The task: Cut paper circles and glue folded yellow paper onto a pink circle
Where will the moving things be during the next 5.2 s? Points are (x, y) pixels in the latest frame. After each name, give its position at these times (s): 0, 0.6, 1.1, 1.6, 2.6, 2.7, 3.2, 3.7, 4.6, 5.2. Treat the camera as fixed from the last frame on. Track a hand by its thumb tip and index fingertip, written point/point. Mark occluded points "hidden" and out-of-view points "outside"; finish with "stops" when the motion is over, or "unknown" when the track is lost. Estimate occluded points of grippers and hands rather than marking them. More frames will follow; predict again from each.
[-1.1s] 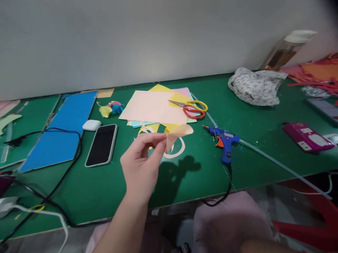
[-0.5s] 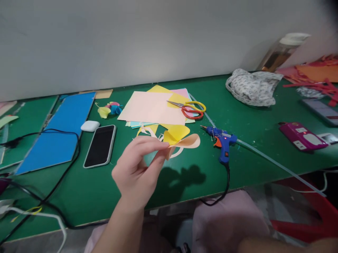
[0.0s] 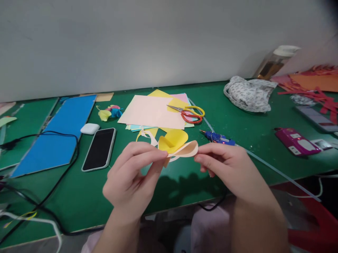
left hand: (163, 155)/(167, 154) (168, 159)/(174, 158) (172, 161)/(180, 161) (171, 159)/(177, 158) (170, 159)/(177, 159) (170, 159)/(178, 159) (170, 160)/(176, 159) stops
right hand: (193, 156)/(191, 157) (203, 144)/(200, 148) (199, 149)/(195, 152) (211, 138)/(209, 142) (199, 145)/(198, 155) (200, 144)/(199, 155) (199, 148)/(196, 153) (201, 150)/(200, 156) (200, 151)/(198, 157) (199, 149)/(211, 146)

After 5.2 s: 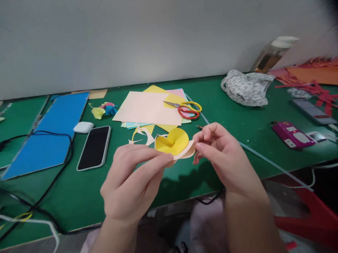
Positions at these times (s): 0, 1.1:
right hand: (194, 145)/(206, 142) (192, 155)/(195, 142)

